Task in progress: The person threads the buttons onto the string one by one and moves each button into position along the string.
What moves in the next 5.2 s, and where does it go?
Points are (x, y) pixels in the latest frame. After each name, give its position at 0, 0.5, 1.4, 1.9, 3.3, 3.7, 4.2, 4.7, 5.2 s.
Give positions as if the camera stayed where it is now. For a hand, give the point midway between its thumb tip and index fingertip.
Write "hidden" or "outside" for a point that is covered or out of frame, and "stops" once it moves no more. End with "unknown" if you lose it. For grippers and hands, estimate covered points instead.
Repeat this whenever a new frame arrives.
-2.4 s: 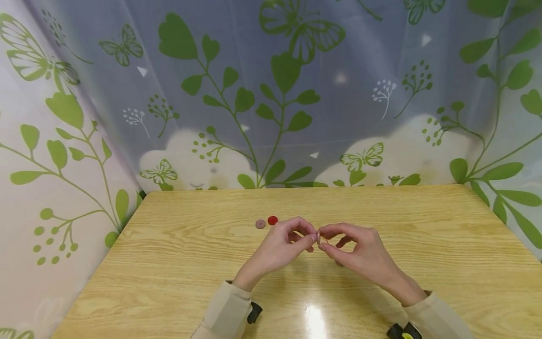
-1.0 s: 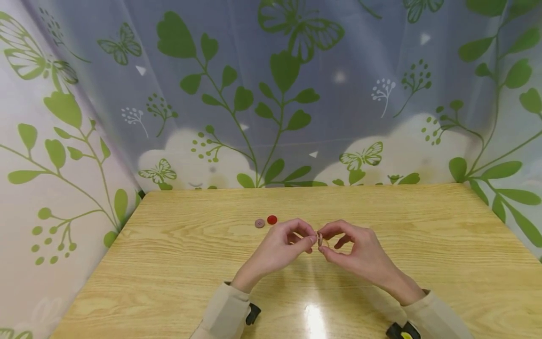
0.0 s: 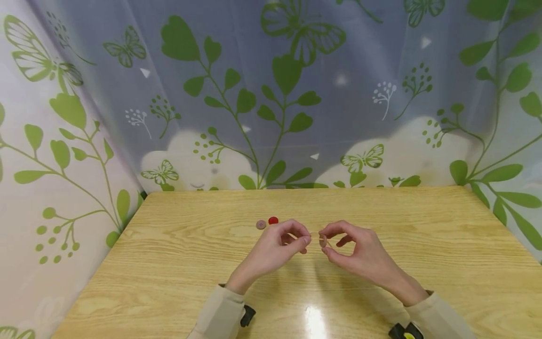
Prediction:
pinkish-brown button: (323, 242) (323, 244) (325, 246) (327, 246) (328, 249) (328, 249) (328, 253) (329, 256) (329, 258)
right hand: (320, 239) (321, 240) (323, 244) (325, 244) (325, 246) (326, 247) (325, 250) (328, 254) (328, 256)

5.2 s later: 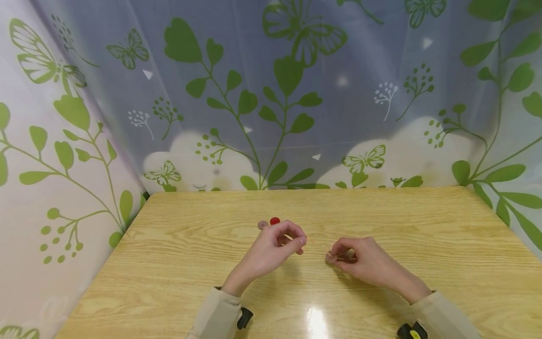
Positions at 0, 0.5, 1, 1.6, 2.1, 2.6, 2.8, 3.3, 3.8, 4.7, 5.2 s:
thin yellow string: (318, 249) (318, 249) (318, 249) (317, 247) (315, 243) (311, 242) (311, 242) (311, 241) (310, 241) (315, 241) (317, 241)
left hand: (304, 237) (303, 238) (304, 239) (305, 237) (305, 236) (304, 237) (304, 237) (304, 238) (299, 235) (282, 233) (282, 232)
right hand: (330, 257) (330, 258) (335, 243) (324, 241) (317, 241) (312, 240) (313, 240) (313, 240) (314, 241) (317, 241) (319, 241)

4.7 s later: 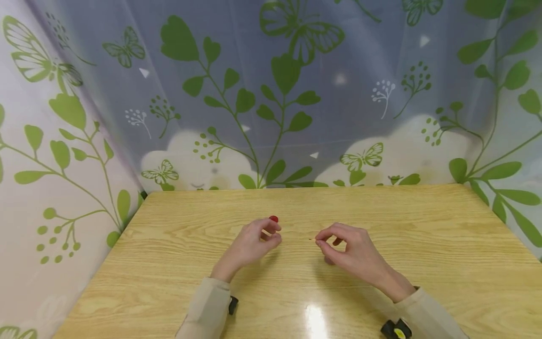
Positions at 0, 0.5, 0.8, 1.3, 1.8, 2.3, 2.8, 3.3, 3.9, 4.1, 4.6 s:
pinkish-brown button: hidden (276, 238) (276, 238) (276, 238) (275, 238) (276, 237) (278, 234) (283, 232) (291, 235) (291, 236) (293, 239)
left hand: (280, 232) (280, 231) (280, 233) (277, 237) (276, 236) (278, 236) (280, 231) (285, 230) (290, 232) (291, 233) (292, 236)

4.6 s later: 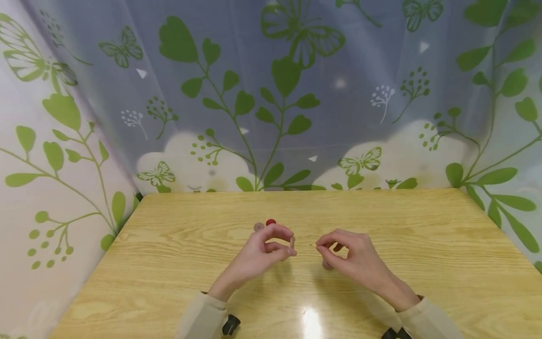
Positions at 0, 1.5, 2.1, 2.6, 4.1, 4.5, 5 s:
pinkish-brown button: (292, 243) (302, 248) (305, 247) stops
left hand: (291, 240) (300, 244) stops

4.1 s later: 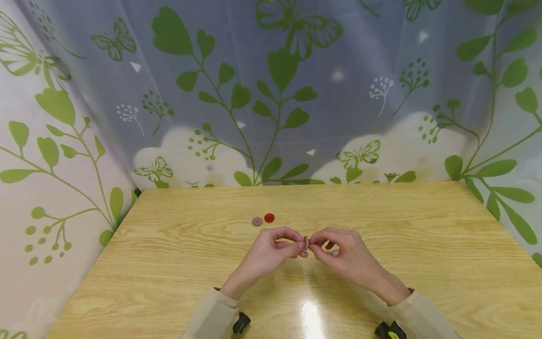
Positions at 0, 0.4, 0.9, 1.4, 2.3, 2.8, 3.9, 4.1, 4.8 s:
pinkish-brown button: (306, 243) (305, 243) (305, 242) (307, 242) (308, 245) (309, 247) (311, 247) (312, 248) (313, 252)

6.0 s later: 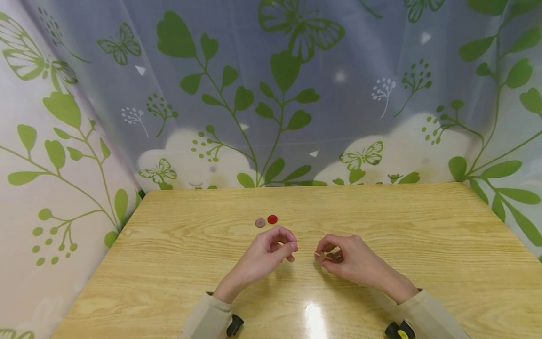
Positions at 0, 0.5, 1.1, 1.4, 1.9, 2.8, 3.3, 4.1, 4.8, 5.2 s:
thin yellow string: (309, 251) (309, 252) (309, 252) (309, 252) (308, 253) (307, 249) (304, 245) (301, 240) stops
left hand: (294, 242) (294, 242) (295, 242) (295, 242) (295, 243) (296, 239) (297, 238) (295, 236) (294, 236) (286, 231)
right hand: (317, 255) (319, 256) (319, 257) (319, 258) (318, 259) (314, 243) (307, 243) (302, 240) stops

